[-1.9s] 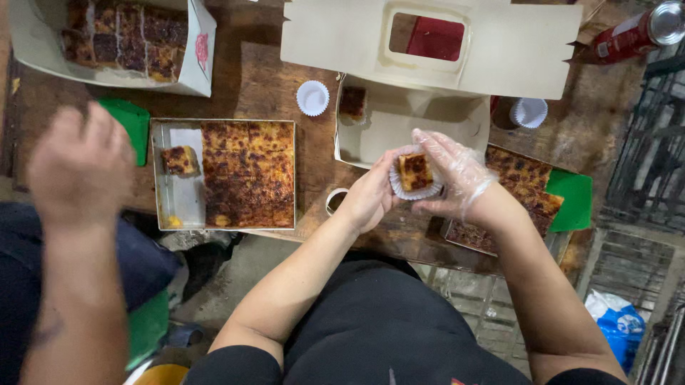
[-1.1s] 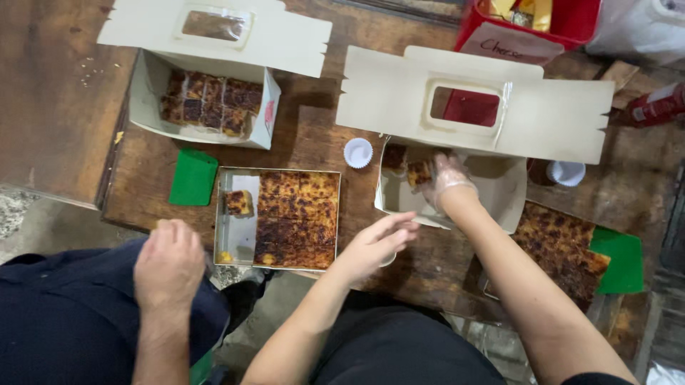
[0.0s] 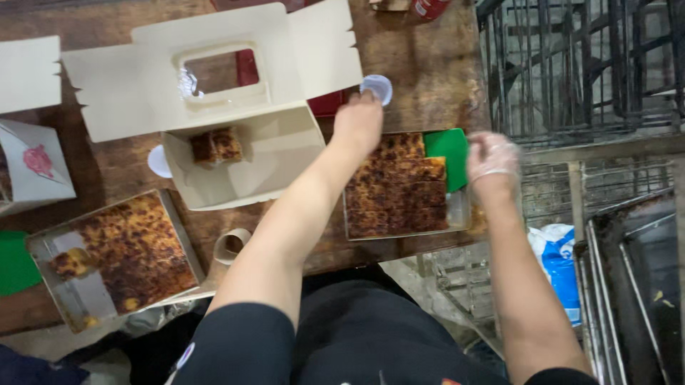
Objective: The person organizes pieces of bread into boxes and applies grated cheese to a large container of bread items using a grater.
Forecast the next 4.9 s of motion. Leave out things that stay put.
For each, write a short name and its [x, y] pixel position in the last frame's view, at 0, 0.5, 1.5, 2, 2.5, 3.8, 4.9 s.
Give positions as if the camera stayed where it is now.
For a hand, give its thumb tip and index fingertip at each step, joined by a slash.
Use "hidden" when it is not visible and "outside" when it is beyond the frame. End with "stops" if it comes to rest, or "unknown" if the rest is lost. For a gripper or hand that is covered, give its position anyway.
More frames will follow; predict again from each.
browned cake square: hidden hidden [423, 149] [439, 147] [334, 192] [263, 150] [255, 128]
white paper liner: hidden hidden [311, 187] [319, 197] [315, 194] [256, 157] [262, 141]
green plastic scraper: [448, 156] [443, 134] [437, 144] stops
left hand: [372, 115]/[372, 105] [365, 102]/[366, 104] [304, 199]/[307, 191] [304, 209]/[316, 193] [322, 209]/[310, 176] [222, 180]/[228, 158] [160, 153]/[149, 143]
right hand: [475, 145]/[473, 140] [420, 152]/[433, 155] [442, 136]/[431, 147] [465, 123]/[436, 133] [349, 169]/[324, 173] [257, 168]/[260, 144] [276, 133]/[276, 117]

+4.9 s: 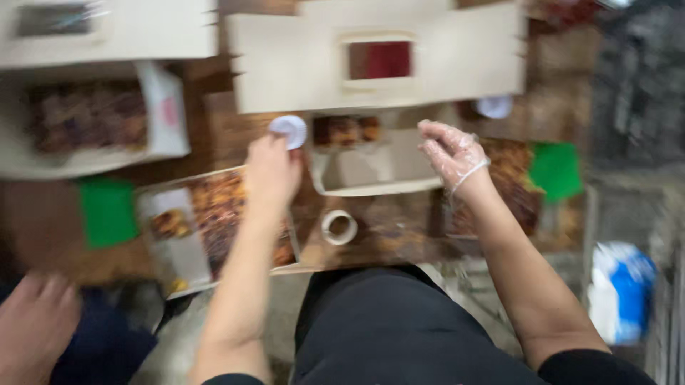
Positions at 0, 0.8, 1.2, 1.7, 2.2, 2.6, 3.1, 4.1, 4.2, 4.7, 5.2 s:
browned cake square: hidden hidden hidden hidden hidden [533, 196] [532, 203] [535, 238] [513, 245] [430, 231] [401, 222]
white paper liner: hidden [270, 124] [390, 218] [448, 241] [444, 238] [433, 245] [445, 244] [477, 228] [468, 228] [420, 231] [397, 214]
green plastic scraper: [555, 170] [549, 165] [550, 186] [543, 179] [567, 172] [542, 187] stops
left hand: [296, 153]/[285, 141] [290, 141]/[287, 139] [403, 227]/[407, 222] [462, 241]/[447, 210] [456, 243]/[453, 218] [445, 253]/[438, 247] [458, 253]/[460, 241] [491, 253]/[494, 233] [484, 254]/[490, 227] [405, 224]/[416, 208] [368, 219]/[389, 199]
right hand: [428, 146]/[424, 129] [565, 176]/[580, 167] [563, 193]/[578, 188] [556, 193]/[568, 191] [559, 192]/[561, 183] [531, 192]/[535, 191] [543, 191]/[528, 186] [573, 213]/[533, 215] [555, 227]/[510, 225] [454, 229]/[436, 213] [407, 225]/[413, 183]

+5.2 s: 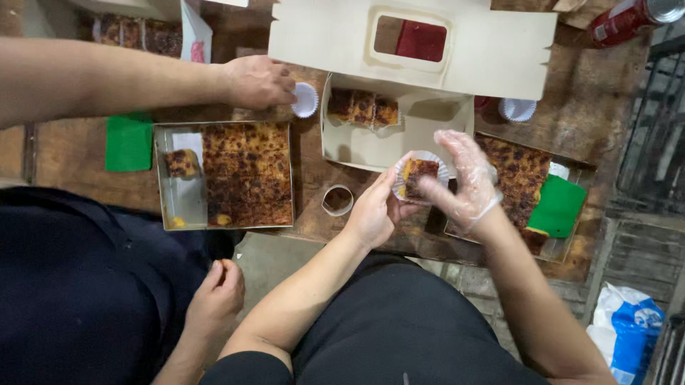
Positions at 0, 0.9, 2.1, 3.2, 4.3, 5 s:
browned cake square: [420, 178] [422, 110] [431, 96] stops
white paper liner: [417, 180] hidden [423, 119] [423, 119] [423, 119] hidden
white paper liner: hidden hidden hidden [464, 232] [468, 221] [453, 199]
green plastic scraper: [558, 206] [558, 206] [563, 193] [557, 208] [563, 190] [563, 190]
left hand: [388, 170]/[413, 156] [407, 183]/[414, 177] [511, 108]/[514, 107] [471, 222]/[460, 200] [469, 222]/[462, 215] [449, 201]/[451, 189]
right hand: [425, 179]/[439, 138] [423, 133]/[429, 94] [575, 194]/[592, 179] [572, 188]/[576, 184] [536, 214]/[534, 211] [528, 212]/[525, 197]

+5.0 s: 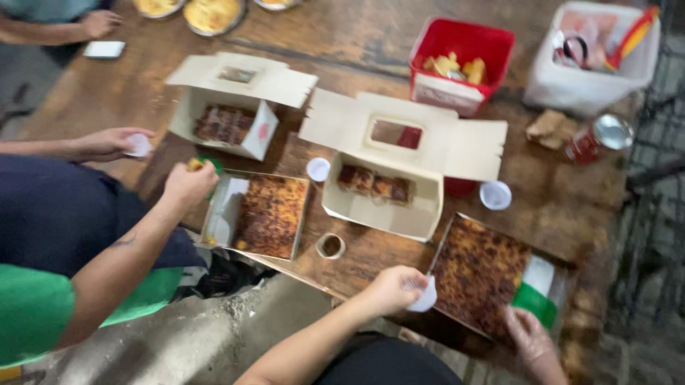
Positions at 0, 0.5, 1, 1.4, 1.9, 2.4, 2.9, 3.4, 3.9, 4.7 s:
browned cake square: hidden [509, 325] [529, 282] [387, 252] [350, 234] [327, 242] [356, 261] [412, 210] [424, 197] [429, 198]
white paper liner: [423, 294] [423, 295] [394, 251] [376, 248] [355, 245] [356, 257] [358, 269] [411, 214] [417, 218] [425, 223]
left hand: [418, 294]/[422, 284] [418, 298]/[422, 289] [384, 261]/[390, 245] [367, 273]/[367, 231] [321, 235]/[340, 225] [296, 229]/[324, 219] [324, 247]/[354, 241] [347, 262]/[343, 231] [359, 248]/[362, 220] [493, 218]/[490, 217]
right hand: [513, 335]/[502, 312] [508, 294]/[501, 281] [526, 265]/[522, 253] [402, 238]/[391, 227] [346, 230]/[337, 223] [313, 238]/[300, 218] [350, 278]/[338, 238] [388, 222]/[408, 206] [435, 203]/[436, 196] [566, 324]/[573, 312]

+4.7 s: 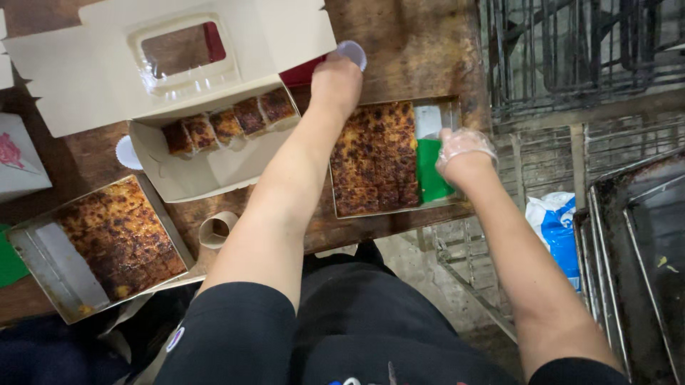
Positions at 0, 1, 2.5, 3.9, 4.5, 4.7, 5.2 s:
browned cake square: hidden hidden hidden [290, 173] [214, 191] [196, 192] [205, 180]
white paper liner: hidden [336, 219] [294, 207] [298, 171] [255, 189] [238, 190] [245, 177]
green plastic scraper: [432, 170] [430, 137] [411, 135] [419, 115] stops
left hand: [345, 77]/[342, 78] [329, 204]/[316, 182] [262, 240]/[247, 224] [262, 209]/[254, 185] [152, 207]/[168, 182] [122, 217]/[137, 186] [121, 201]/[150, 171]
right hand: [446, 154]/[447, 137] [437, 123]/[453, 110] [378, 75]/[384, 83] [267, 153]/[245, 163] [148, 202]/[145, 186] [135, 210]/[124, 176] [166, 221]/[129, 175]

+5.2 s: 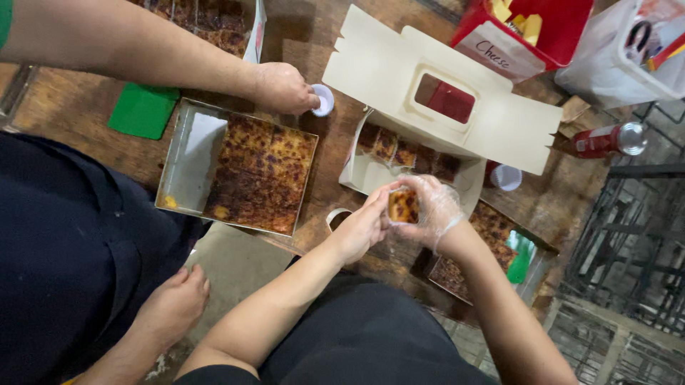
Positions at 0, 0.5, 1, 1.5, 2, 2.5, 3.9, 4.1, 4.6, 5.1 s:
browned cake square: [404, 206] [365, 167] stops
browned cake square: hidden hidden hidden [503, 252] [503, 252] [503, 255] [511, 261] [519, 258] [511, 276] [475, 258]
white paper liner: [396, 214] [382, 200] [370, 187] [358, 175] [358, 175] [358, 175] hidden hidden hidden hidden
white paper liner: hidden hidden hidden hidden [536, 183] [480, 242] [491, 285] [493, 285] [505, 282] [482, 271]
green plastic scraper: [519, 257] [519, 257] [519, 257] [519, 257] [537, 250] stops
left hand: [381, 192]/[402, 183] [330, 213]/[332, 199] [424, 205]/[426, 191] [524, 181]/[524, 180] [528, 193]/[526, 192] [474, 241]/[472, 241] [483, 285]/[490, 275] [486, 286]/[490, 274] [499, 287]/[513, 265] [463, 255]/[477, 246]
right hand: [396, 226]/[401, 180] [360, 183]/[368, 158] [479, 193]/[497, 185] [548, 288]/[545, 284] [534, 260]/[535, 252] [523, 255]/[516, 255] [543, 254]/[528, 252] [549, 250]/[533, 250] [571, 276]/[538, 264] [527, 265]/[500, 257]

